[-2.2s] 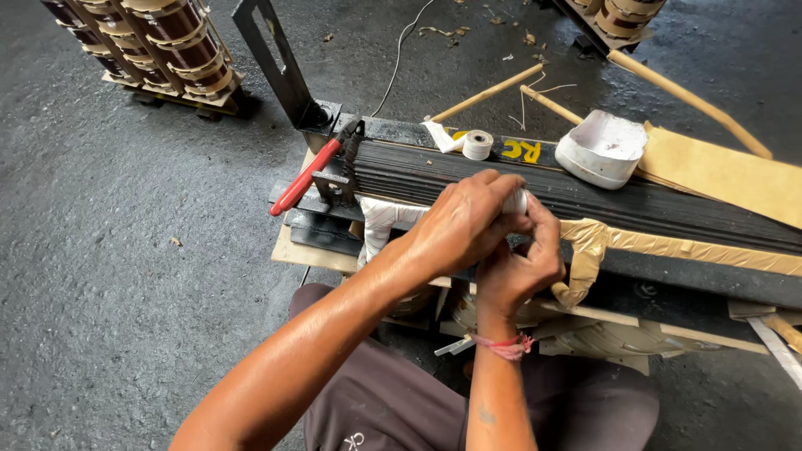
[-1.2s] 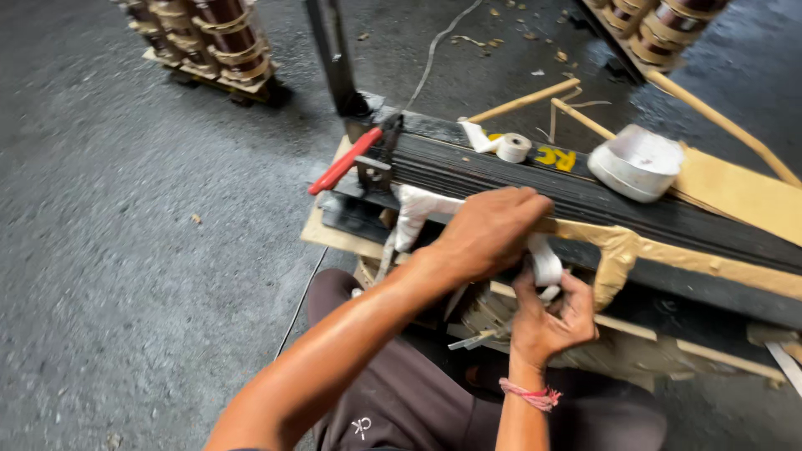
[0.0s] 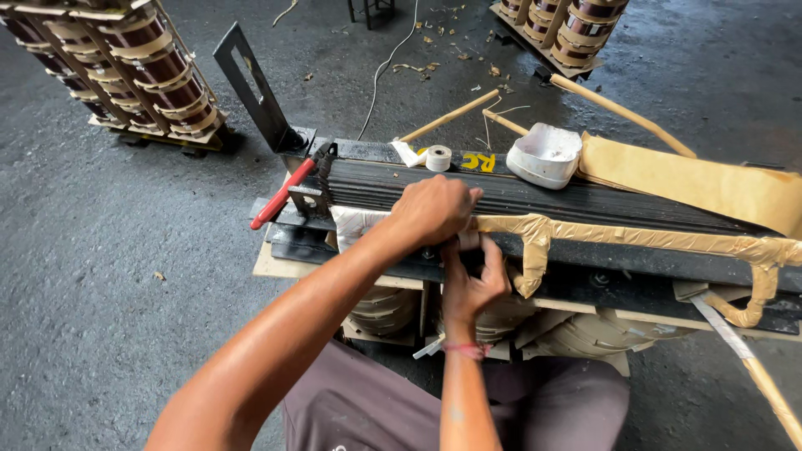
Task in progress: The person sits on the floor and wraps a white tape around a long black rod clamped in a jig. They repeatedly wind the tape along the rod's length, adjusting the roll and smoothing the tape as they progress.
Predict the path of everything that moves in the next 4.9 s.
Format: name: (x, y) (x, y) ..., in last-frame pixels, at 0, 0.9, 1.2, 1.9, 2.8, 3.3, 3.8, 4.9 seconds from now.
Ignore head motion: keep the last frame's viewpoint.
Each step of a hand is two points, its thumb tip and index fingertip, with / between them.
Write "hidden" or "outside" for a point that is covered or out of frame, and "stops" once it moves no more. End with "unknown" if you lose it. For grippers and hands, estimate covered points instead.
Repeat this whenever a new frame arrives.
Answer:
white tape roll: (469, 234) (480, 219) (479, 256) hidden (511, 216) hidden hidden hidden
left hand: (475, 196)/(456, 209) (493, 192)/(476, 210) (470, 240)/(464, 231) (492, 228)/(496, 245) (496, 241)/(519, 203) (490, 223)/(473, 225) (488, 211)/(472, 231) (488, 217)/(470, 238)
right hand: (452, 242)/(470, 233) (456, 226)/(482, 214) (468, 262)/(489, 255) (491, 177)/(509, 195) (511, 234)/(530, 231) (466, 252)/(491, 264) (465, 248)/(491, 259) (465, 243)/(493, 259)

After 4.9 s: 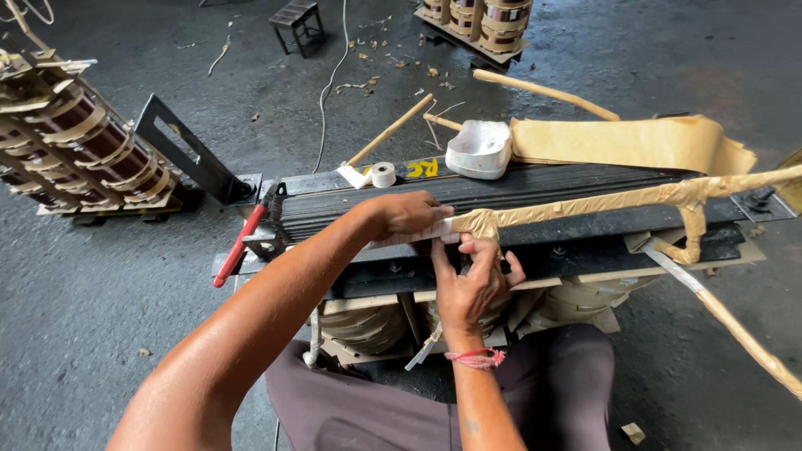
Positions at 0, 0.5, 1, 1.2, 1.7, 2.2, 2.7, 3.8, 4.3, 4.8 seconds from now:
white tape roll: hidden (471, 225) (477, 230) (479, 232) (486, 236) hidden hidden (476, 216) (484, 200) hidden
left hand: (453, 210)/(443, 233) (452, 255)/(479, 215) (468, 209)/(461, 213) (468, 205)/(454, 227) (452, 250)/(474, 209) (477, 193)/(462, 202) (466, 206)/(450, 223) (471, 235)/(469, 209) (493, 201)/(479, 180) (521, 192)/(507, 215)
right hand: (435, 240)/(463, 249) (469, 232)/(492, 241) (440, 261)/(468, 263) (436, 243)/(465, 245) (481, 240)/(510, 249) (445, 267)/(462, 265) (447, 239)/(453, 234) (500, 269)/(476, 254) (519, 237)/(517, 228) (500, 217)/(492, 215)

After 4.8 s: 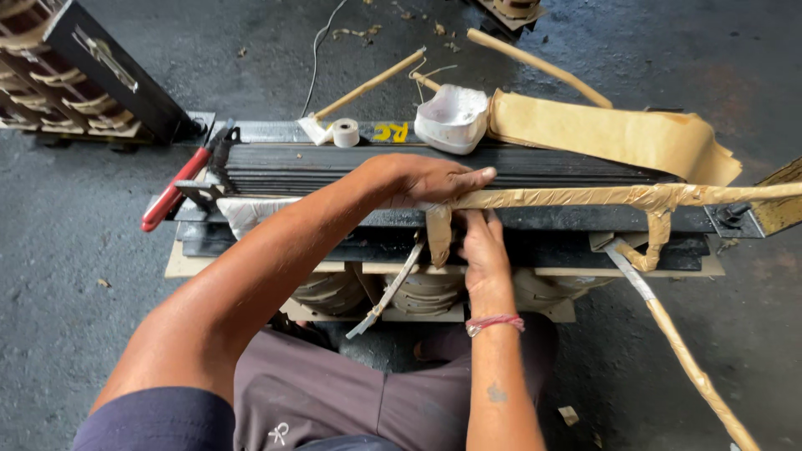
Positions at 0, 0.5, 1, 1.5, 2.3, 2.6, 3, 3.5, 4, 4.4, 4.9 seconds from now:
white tape roll: hidden hidden hidden (491, 245) (431, 295) (403, 266) (414, 256) (415, 252) (415, 244) hidden hidden
left hand: (492, 177)/(479, 200) (504, 186)/(495, 194) (508, 181)/(489, 201) (504, 173)/(486, 173) (413, 284)/(421, 259) (400, 274)/(396, 248) (422, 249)/(415, 238) (428, 247)/(422, 242) (426, 254)/(427, 238) (420, 242)/(417, 235) (409, 225)/(403, 220)
right hand: (471, 201)/(465, 197) (478, 197)/(467, 195) (477, 193)/(464, 188) (490, 242)/(509, 226) (430, 300)/(435, 283) (415, 252)/(410, 259) (431, 256)/(425, 247) (478, 251)/(464, 260) (450, 238)/(445, 234) (457, 238)/(444, 251) (430, 235)/(433, 215)

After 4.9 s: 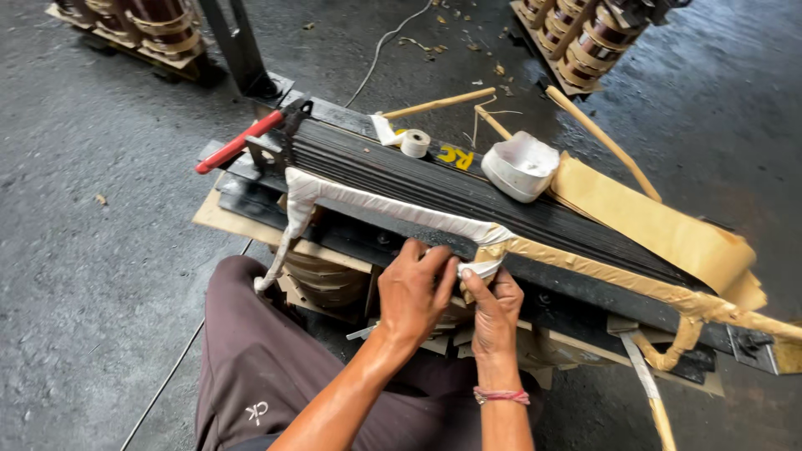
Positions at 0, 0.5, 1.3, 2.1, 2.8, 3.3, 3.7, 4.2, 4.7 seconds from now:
white tape roll: hidden hidden (461, 325) (439, 266) (460, 260) (468, 282) (473, 298) (479, 315) (461, 299)
left hand: (454, 257)/(449, 249) (471, 261)/(479, 254) (442, 306)/(442, 292) (447, 264)/(438, 249) (459, 264)/(458, 247) (404, 303)/(414, 277) (397, 287)/(409, 264) (436, 290)/(456, 272) (434, 289)/(455, 271)
right hand: (467, 271)/(473, 252) (508, 275)/(496, 268) (456, 316)/(475, 309) (494, 295)/(503, 282) (495, 286)/(499, 256) (472, 307)/(499, 294) (471, 312)/(496, 302) (467, 318)/(491, 319) (431, 320)/(442, 314)

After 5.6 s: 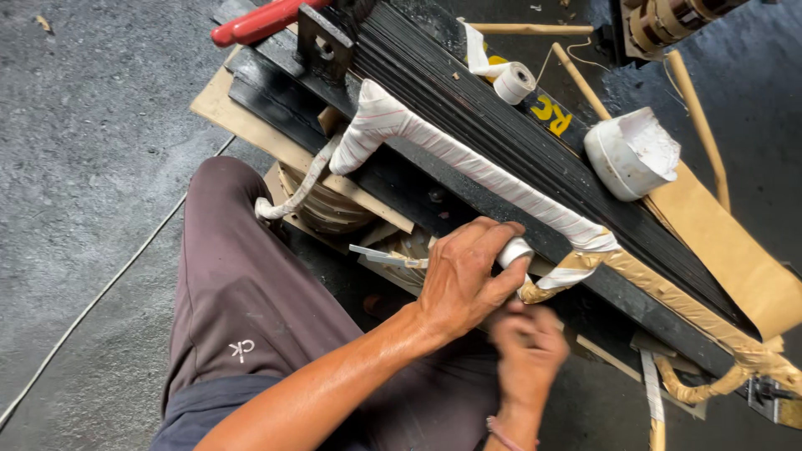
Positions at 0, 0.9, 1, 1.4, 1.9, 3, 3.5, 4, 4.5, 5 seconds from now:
white tape roll: (514, 253) (565, 321) (565, 322) (552, 329) (509, 327) hidden (506, 270) (519, 302) (530, 328) (509, 310)
left hand: (529, 263)/(521, 232) (511, 285)/(510, 273) (511, 285)/(512, 275) (512, 288)/(517, 271) (496, 285)/(503, 275) (475, 287)/(469, 309) (525, 278)/(518, 254) (593, 273)/(593, 251) (518, 323)/(508, 308) (518, 293)/(510, 311)
right hand: (511, 309)/(520, 296) (548, 324)/(578, 308) (546, 324)/(577, 308) (528, 318)/(559, 312) (498, 315)/(530, 310) (461, 317)/(472, 303) (516, 326)/(513, 299) (580, 286)/(604, 264) (524, 332)/(550, 324) (521, 318)/(518, 294)

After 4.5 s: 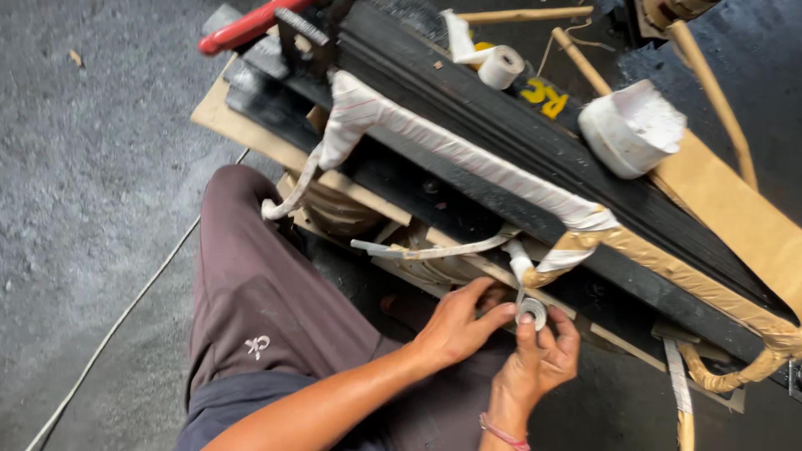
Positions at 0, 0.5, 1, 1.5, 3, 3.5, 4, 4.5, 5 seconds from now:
white tape roll: (531, 313) (510, 295) (489, 277) (495, 274) (556, 299) (544, 283) (529, 264) (512, 241) hidden
left hand: (514, 306)/(506, 293) (513, 276)/(509, 295) (492, 261)/(493, 283) (496, 273)/(495, 253) (505, 276)/(505, 256) (530, 273)/(515, 293) (518, 283)/(499, 279) (530, 241)/(519, 226) (576, 256)/(556, 239)
right hand: (525, 317)/(553, 308) (520, 302)/(519, 279) (483, 290)/(503, 271) (478, 298)/(507, 276) (558, 305)/(546, 290) (544, 312)/(546, 311) (524, 330)/(525, 278) (556, 255)/(573, 238) (583, 243)/(550, 228)

